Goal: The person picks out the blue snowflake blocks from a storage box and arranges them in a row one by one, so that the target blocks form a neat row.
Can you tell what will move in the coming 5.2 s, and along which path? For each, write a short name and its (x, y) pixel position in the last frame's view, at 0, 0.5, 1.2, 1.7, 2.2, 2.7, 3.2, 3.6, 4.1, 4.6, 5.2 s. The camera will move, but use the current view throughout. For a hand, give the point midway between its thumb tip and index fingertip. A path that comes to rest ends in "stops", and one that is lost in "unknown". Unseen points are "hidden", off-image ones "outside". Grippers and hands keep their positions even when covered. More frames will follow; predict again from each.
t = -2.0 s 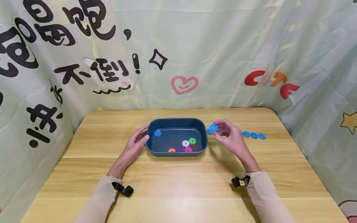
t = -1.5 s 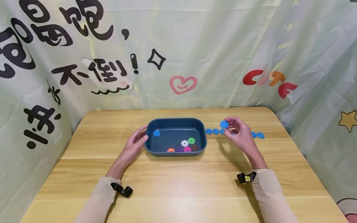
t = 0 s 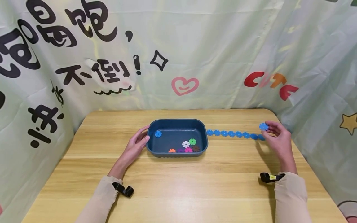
blue snowflake block: (263, 127) (269, 130) (272, 135) (270, 137) stops
right hand: (268, 128) (274, 130) (276, 135) (276, 139) (275, 139) (276, 135) (267, 126) (255, 122) (235, 123) (217, 130) (195, 132)

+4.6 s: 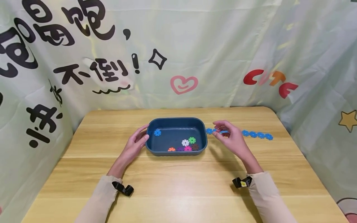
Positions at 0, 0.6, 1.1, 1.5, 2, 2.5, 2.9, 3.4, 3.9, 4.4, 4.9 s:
blue snowflake block: (157, 133) (157, 133) (157, 133) (157, 133) (157, 133) (157, 135) (157, 138) (159, 140) (162, 137) (165, 132) (167, 131)
right hand: (217, 128) (194, 131) (178, 130) (168, 130) (162, 133) (159, 135) (159, 138) (161, 140) (163, 135) (166, 131) (169, 131)

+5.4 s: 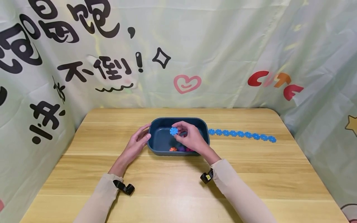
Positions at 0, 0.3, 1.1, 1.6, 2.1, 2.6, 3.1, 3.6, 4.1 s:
blue snowflake block: (174, 131) (178, 131) (188, 132) (198, 131) (210, 130) (225, 126) (241, 123) (255, 124) (267, 124)
right hand: (175, 133) (179, 133) (190, 133) (201, 132) (213, 131) (227, 125) (245, 123) (259, 123) (271, 125)

